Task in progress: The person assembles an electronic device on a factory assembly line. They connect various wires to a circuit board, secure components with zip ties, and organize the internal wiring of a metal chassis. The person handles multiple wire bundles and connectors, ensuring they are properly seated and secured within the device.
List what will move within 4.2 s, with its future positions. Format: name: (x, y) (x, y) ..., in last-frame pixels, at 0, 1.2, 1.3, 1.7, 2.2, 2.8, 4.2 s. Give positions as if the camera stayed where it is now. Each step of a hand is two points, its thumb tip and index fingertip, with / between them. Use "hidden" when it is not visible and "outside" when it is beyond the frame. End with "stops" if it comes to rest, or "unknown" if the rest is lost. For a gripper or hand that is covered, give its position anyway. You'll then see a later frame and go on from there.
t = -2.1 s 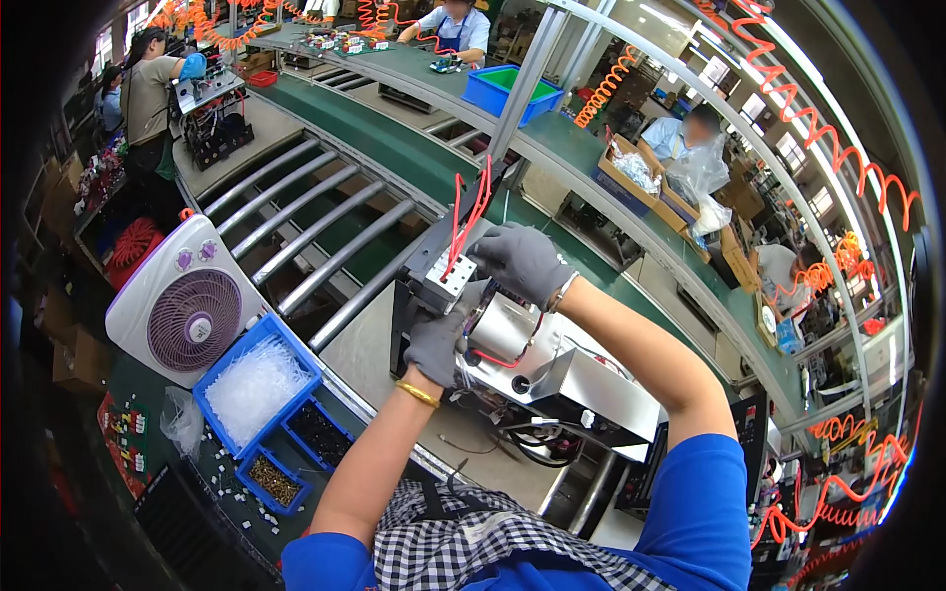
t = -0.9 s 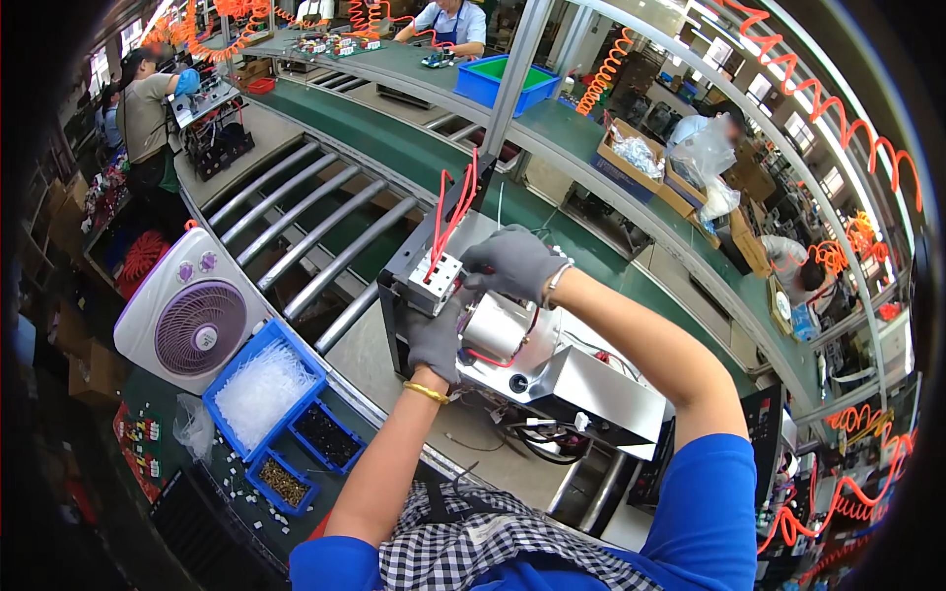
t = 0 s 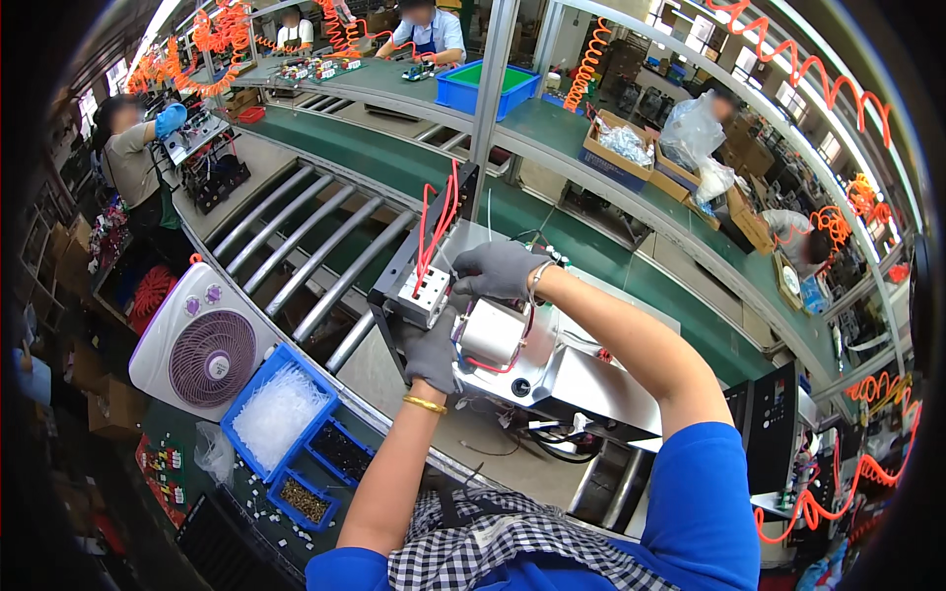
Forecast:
white wire with white connectors: hidden (438, 351) (471, 347) (700, 320) (708, 312) (692, 298) (705, 240)
left hand: (451, 309)/(437, 305) (467, 356)/(463, 333) (507, 348)/(502, 320) (708, 335)/(706, 313) (710, 319)/(695, 310) (701, 307)/(681, 314) (714, 257)/(706, 263)
right hand: (459, 291)/(463, 275) (699, 404)/(697, 397) (693, 389)/(697, 377) (692, 339)/(693, 330) (696, 323)/(699, 312) (702, 314)/(691, 308) (683, 331)/(678, 320)

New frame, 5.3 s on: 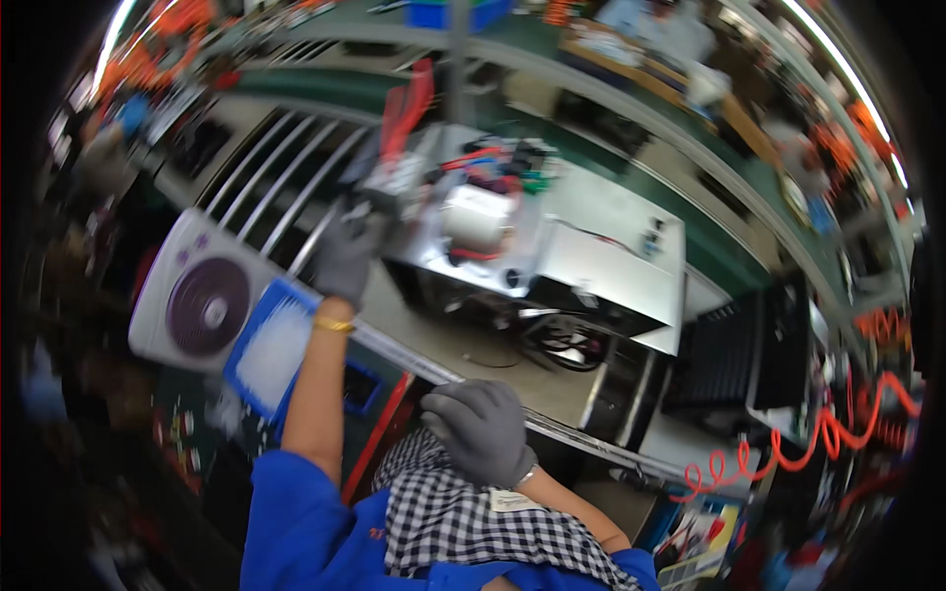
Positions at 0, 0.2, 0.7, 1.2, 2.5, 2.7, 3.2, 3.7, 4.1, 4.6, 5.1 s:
white wire with white connectors: (356, 211) (341, 283) hidden hidden (198, 415) (218, 325) (503, 232) (561, 102) (570, 61) (569, 71) (562, 64)
red and blue twisted wire: hidden hidden hidden hidden (460, 303) (574, 243) (593, 176) (604, 97) (611, 153) (591, 163) (588, 149)
left hand: (376, 223)/(360, 201) (345, 283)/(326, 253) (266, 456)/(266, 456) (245, 457)/(251, 459) (204, 406)/(210, 405) (220, 332)/(233, 316) (531, 166)/(547, 202) (572, 110)/(567, 125) (573, 71)/(560, 81) (556, 75)/(553, 73) (547, 74)/(545, 72)
right hand: (443, 418)/(442, 404) (456, 458)/(457, 449) (260, 468)/(255, 456) (274, 446)/(276, 438) (429, 292)/(424, 294) (570, 189)/(548, 191) (614, 114)/(590, 116) (580, 113)/(589, 115) (573, 137)/(576, 146) (550, 149)/(560, 158) (541, 152)/(550, 171)

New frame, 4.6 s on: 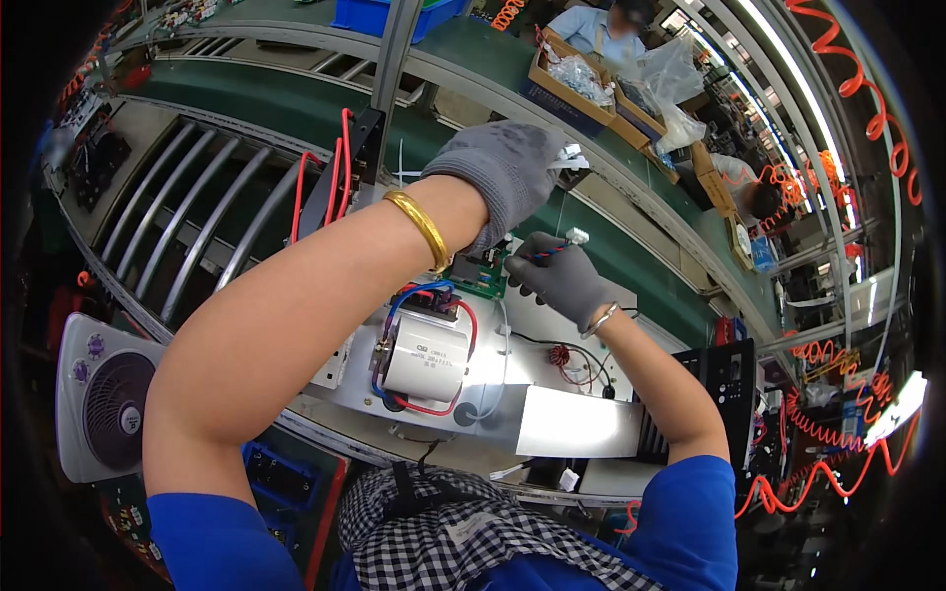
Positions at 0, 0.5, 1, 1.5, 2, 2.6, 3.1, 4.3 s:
white wire with white connectors: (569, 158) (564, 149) (551, 151) (568, 130) (546, 103) (520, 93) (516, 97) (527, 105)
red and blue twisted wire: (550, 251) (548, 233) (545, 237) (541, 233) stops
green wire with white connector: hidden hidden hidden (529, 192) (625, 134) (524, 250) (512, 251) (523, 260)
left hand: (550, 166)/(539, 152) (538, 165)/(529, 153) (545, 161)/(533, 152) (592, 171)/(566, 183) (581, 132)/(547, 165) (556, 106)/(524, 142) (554, 114)/(524, 129) (552, 123)/(520, 126)
right hand: (512, 262)/(520, 268) (498, 265)/(507, 287) (506, 267)/(515, 283) (576, 203)/(565, 182) (673, 122)/(639, 111) (538, 244)/(530, 235) (529, 248)/(527, 240) (614, 263)/(612, 239)

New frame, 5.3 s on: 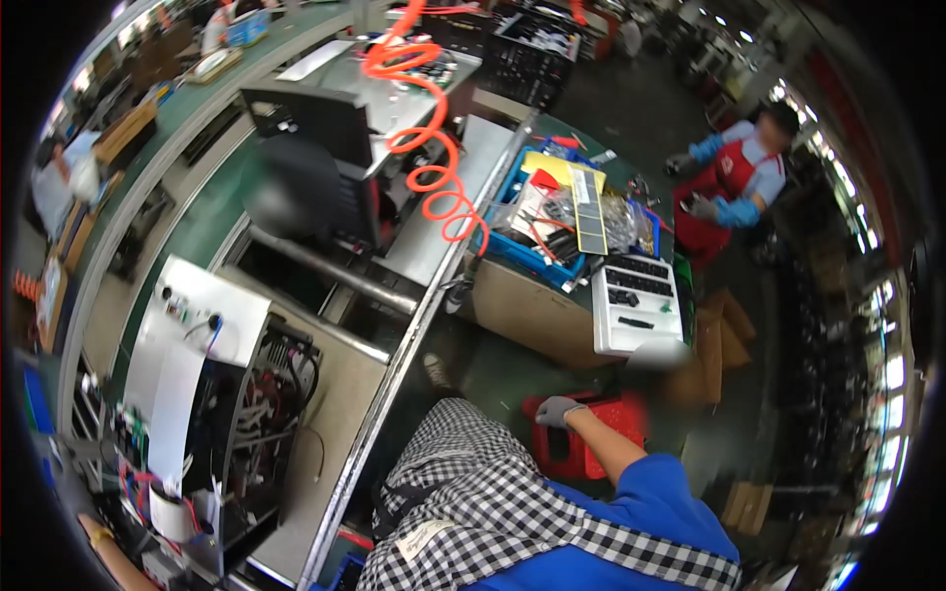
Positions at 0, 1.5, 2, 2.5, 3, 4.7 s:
red plastic stool: (591, 436) (600, 429) (591, 438) (520, 435) (505, 409) (513, 393)
left hand: (61, 435)/(60, 428) (471, 311)/(461, 309) (469, 309)/(459, 306) unknown
right hand: (534, 421)/(536, 420) (573, 385)/(585, 374) (556, 389)/(566, 386) (479, 404)/(481, 406) (476, 369)/(476, 375) (608, 377)/(595, 377)

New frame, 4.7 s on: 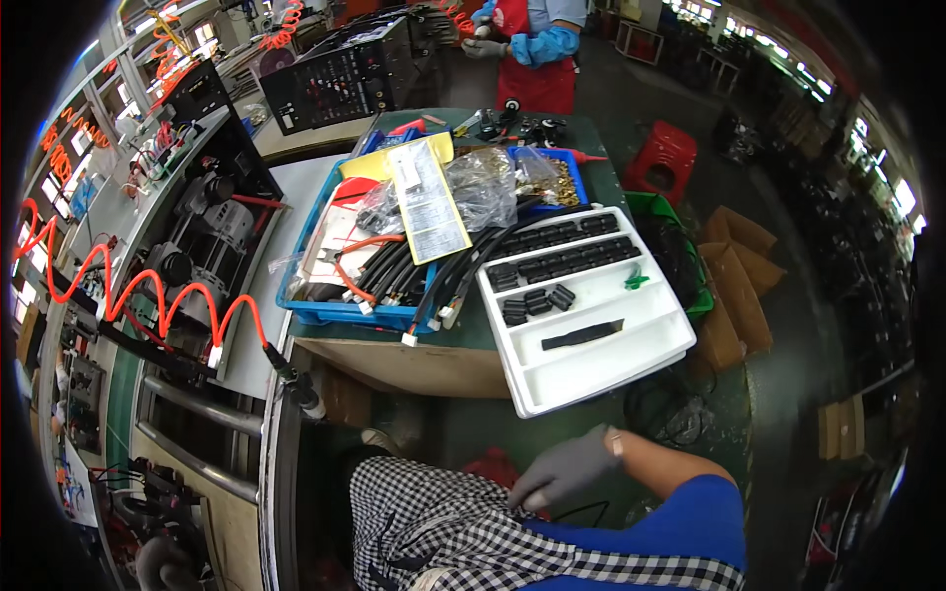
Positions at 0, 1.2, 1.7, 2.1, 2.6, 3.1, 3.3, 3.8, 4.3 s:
white wire with white connectors: hidden (194, 488) (220, 477) (210, 488) (215, 490) (222, 492) (229, 488) (231, 536) outside
left hand: (153, 573)/(154, 532) (206, 457)/(212, 446) (229, 447)/(238, 442) (219, 459)/(229, 455) (224, 464)/(234, 460) (229, 464)/(241, 463) (237, 465)/(249, 462) (237, 517)/(246, 509) (215, 590)/(220, 580)
right hand: (529, 501)/(513, 497) (611, 206)/(610, 213) (612, 207)/(607, 211) (619, 205)/(616, 209) (621, 231)/(618, 231) (620, 225)/(618, 232) (627, 220)/(618, 228) (507, 216)/(494, 207) (183, 570)/(154, 551)

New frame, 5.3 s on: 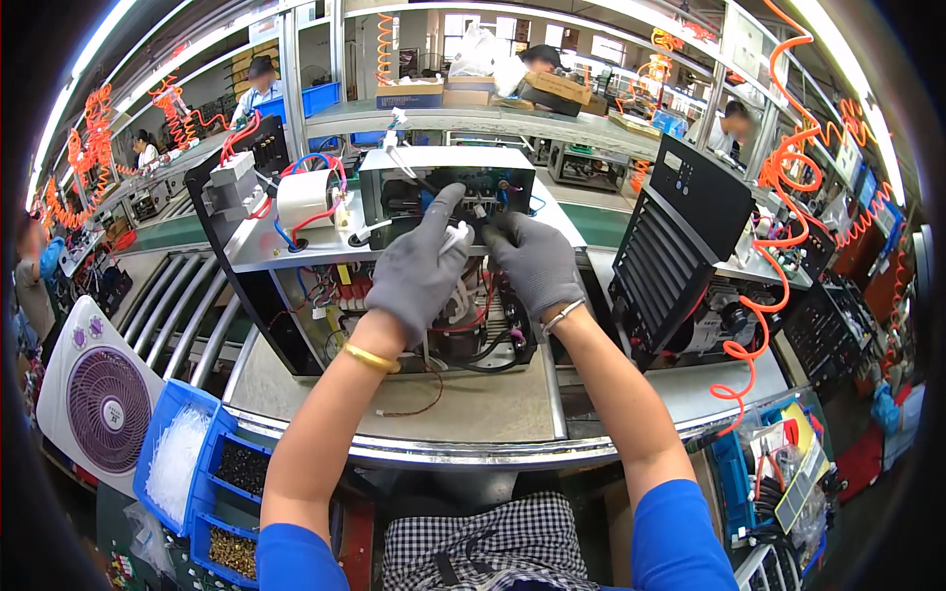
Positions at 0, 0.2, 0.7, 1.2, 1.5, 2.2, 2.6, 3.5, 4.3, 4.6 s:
white wire with white connectors: (454, 238) (452, 248) (442, 252) (430, 243) (428, 245) (422, 253) (354, 271) (365, 263) (344, 196) (350, 191)
black sleeved cable with white connector: (377, 228) (381, 257) (380, 263) (369, 260) (363, 262) (361, 268) (402, 256) hidden hidden hidden
left hand: (461, 237)/(450, 204) (465, 243)/(442, 229) (476, 248)/(450, 236) (447, 238)/(436, 237) (441, 239)/(430, 240) (431, 249)/(424, 243) (358, 279)/(353, 266) (376, 257)/(382, 259) (306, 188)/(316, 179) (325, 169)/(343, 160)
right hand: (486, 232)/(492, 230) (489, 250)/(488, 240) (483, 250)/(479, 241) (476, 225)/(487, 228) (471, 225)/(480, 228) (461, 224)/(484, 226) (468, 236)/(490, 235) (396, 267)/(395, 251) (429, 184)/(440, 177) (420, 180)/(434, 180)

